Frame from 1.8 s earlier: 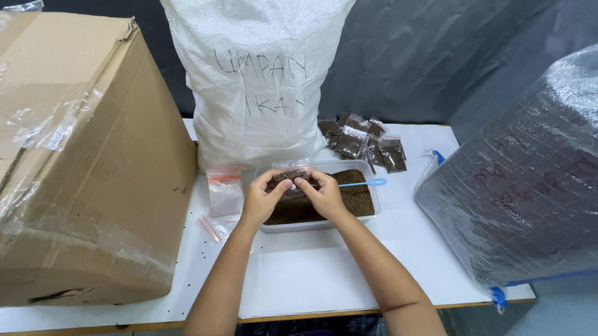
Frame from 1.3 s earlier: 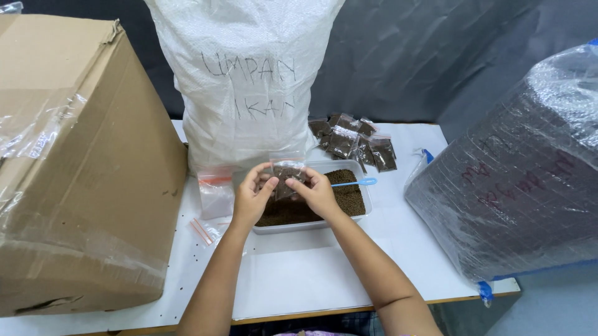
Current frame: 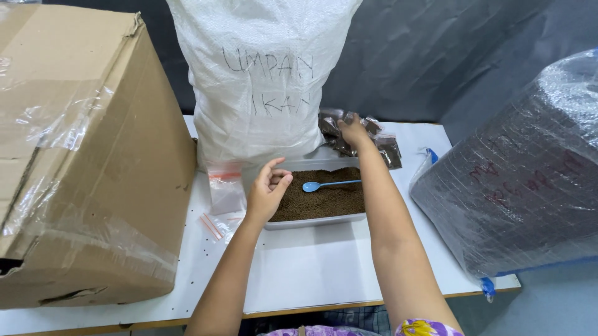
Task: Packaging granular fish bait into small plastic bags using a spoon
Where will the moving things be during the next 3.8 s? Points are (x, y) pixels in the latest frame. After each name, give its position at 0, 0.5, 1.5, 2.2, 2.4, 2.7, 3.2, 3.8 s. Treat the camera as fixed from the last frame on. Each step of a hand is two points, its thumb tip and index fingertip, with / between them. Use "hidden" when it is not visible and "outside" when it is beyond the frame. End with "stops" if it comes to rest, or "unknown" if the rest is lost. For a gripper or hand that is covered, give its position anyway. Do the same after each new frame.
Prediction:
small clear zip bag: hidden hidden (232, 192) (237, 171) (242, 165) (272, 162) (289, 163) (231, 186)
left hand: (289, 177)/(283, 160) (278, 171)/(275, 157) (236, 198)/(237, 192) (226, 160)/(226, 159) (230, 155)/(225, 150) (254, 150)/(248, 144) (285, 157)/(284, 146) (224, 177)/(223, 171)
right hand: (339, 120)/(354, 114) (315, 151)/(323, 131) (303, 170)/(302, 161) (296, 174)/(294, 169) (292, 175)/(291, 171) (288, 179)/(290, 168) (301, 172)/(299, 174) (294, 177)/(292, 173)

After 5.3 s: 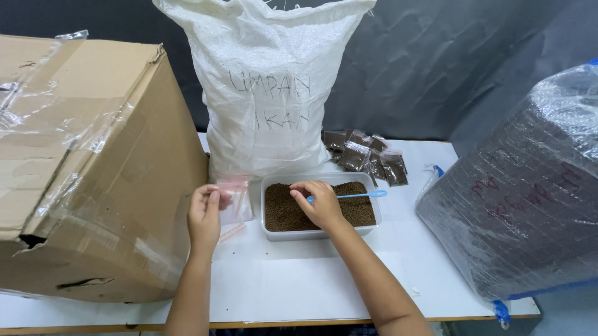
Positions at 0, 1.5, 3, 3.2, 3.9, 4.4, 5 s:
small clear zip bag: (232, 201) (307, 150) (311, 172) (314, 175) (308, 171) (308, 169) (315, 167)
left hand: (213, 192)/(216, 188) (296, 151)/(293, 145) (309, 168)/(312, 173) (310, 169)/(312, 177) (301, 170)/(296, 181) (302, 169)/(298, 177) (313, 174)/(311, 180)
right hand: (292, 190)/(292, 186) (328, 146)/(325, 143) (315, 169)/(314, 175) (317, 167)/(315, 176) (315, 169)/(317, 170) (318, 170)/(309, 168) (315, 176)/(311, 165)

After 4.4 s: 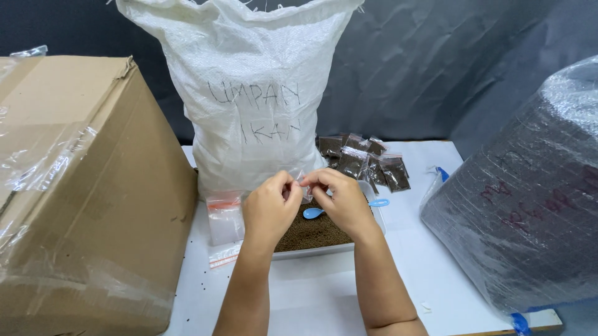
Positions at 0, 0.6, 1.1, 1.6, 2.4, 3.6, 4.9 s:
small clear zip bag: (303, 185) (311, 182) (316, 183) (317, 185) (313, 185) (314, 183) (315, 190)
left hand: (296, 186)/(292, 194) (309, 189)/(306, 195) (318, 191)/(320, 193) (315, 205)/(321, 172) (291, 177)/(285, 152) (293, 183)/(293, 157) (317, 202)/(322, 175)
right hand: (313, 185)/(303, 184) (311, 191)/(305, 179) (317, 192)/(314, 176) (308, 195)/(307, 186) (326, 197)/(325, 180) (315, 203)/(319, 174) (317, 196)/(315, 182)

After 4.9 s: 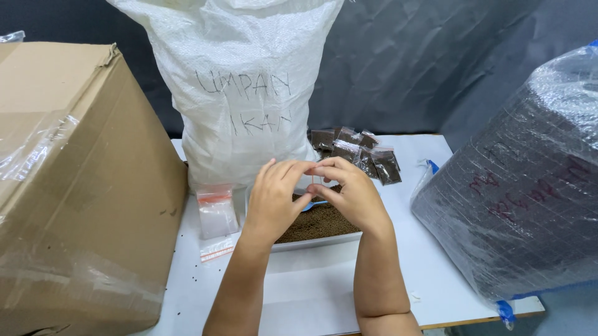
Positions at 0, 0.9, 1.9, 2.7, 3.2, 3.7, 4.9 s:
small clear zip bag: (307, 181) (301, 184) (303, 187) (304, 176) (301, 166) stops
left hand: (309, 193)/(314, 166) (305, 189)/(305, 176) (307, 199)/(304, 176) (305, 182)/(301, 158) (284, 165)/(279, 142) (283, 184)/(285, 162) (273, 161)/(277, 162)
right hand: (309, 187)/(307, 172) (303, 188)/(307, 186) (306, 195)/(301, 193) (309, 171)/(303, 167) (327, 165)/(312, 152) (325, 169)/(309, 155) (324, 176)/(307, 173)

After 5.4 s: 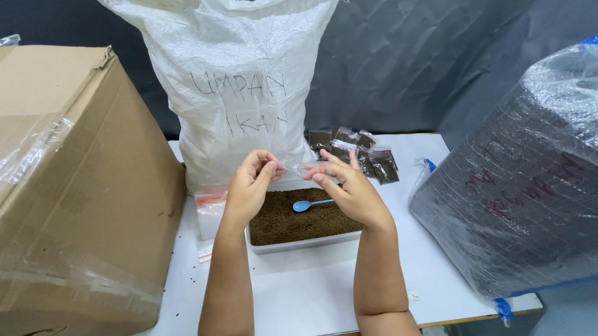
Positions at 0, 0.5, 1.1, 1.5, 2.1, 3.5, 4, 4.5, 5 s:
small clear zip bag: (295, 170) (295, 170) (299, 173) (310, 176) (296, 177) (272, 193) (273, 191) (266, 187) (250, 187)
blue plastic spoon: (332, 201) (332, 201) (332, 201) (332, 201) (332, 201) (336, 197) (334, 184) (315, 185) (308, 186)
left hand: (273, 162)/(276, 163) (271, 162)/(275, 164) (297, 189)/(291, 135) (323, 188)/(318, 155) (313, 180)/(298, 160) (285, 192)/(276, 177) (287, 191)/(275, 173) (279, 182)/(268, 170) (266, 180)/(245, 171)
right hand: (313, 176)/(305, 180) (316, 172)/(304, 175) (312, 178)/(301, 158) (311, 178)/(292, 162) (361, 165)/(326, 152) (358, 194)/(364, 188) (361, 169)/(358, 169) (335, 174)/(335, 170) (331, 180)/(330, 175)

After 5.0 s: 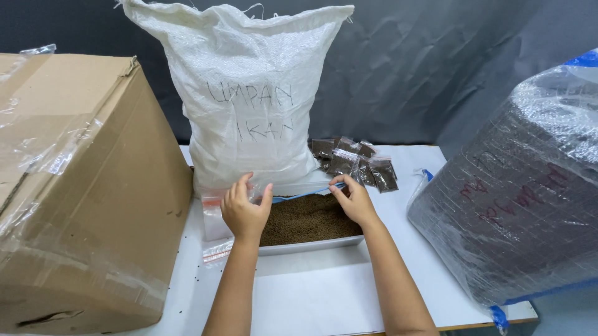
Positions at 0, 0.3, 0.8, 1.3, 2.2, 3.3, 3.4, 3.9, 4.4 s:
small clear zip bag: (254, 191) (252, 194) (255, 195) (259, 196) (253, 195) (255, 201) (257, 201) (260, 203) (274, 204)
left hand: (269, 185)/(250, 176) (269, 186)/(248, 182) (272, 191)/(253, 183) (276, 197)/(254, 183) (267, 184)/(253, 179) (265, 199)/(263, 182) (267, 199)/(264, 183) (276, 208)/(262, 183) (289, 213)/(274, 184)
right hand: (331, 187)/(331, 183) (336, 185)/(337, 181) (324, 201)/(324, 195) (322, 201)/(320, 198) (326, 197)/(323, 194) (328, 201)/(327, 197) (328, 199)/(327, 195) (335, 192)/(335, 189) (332, 194)/(331, 191)

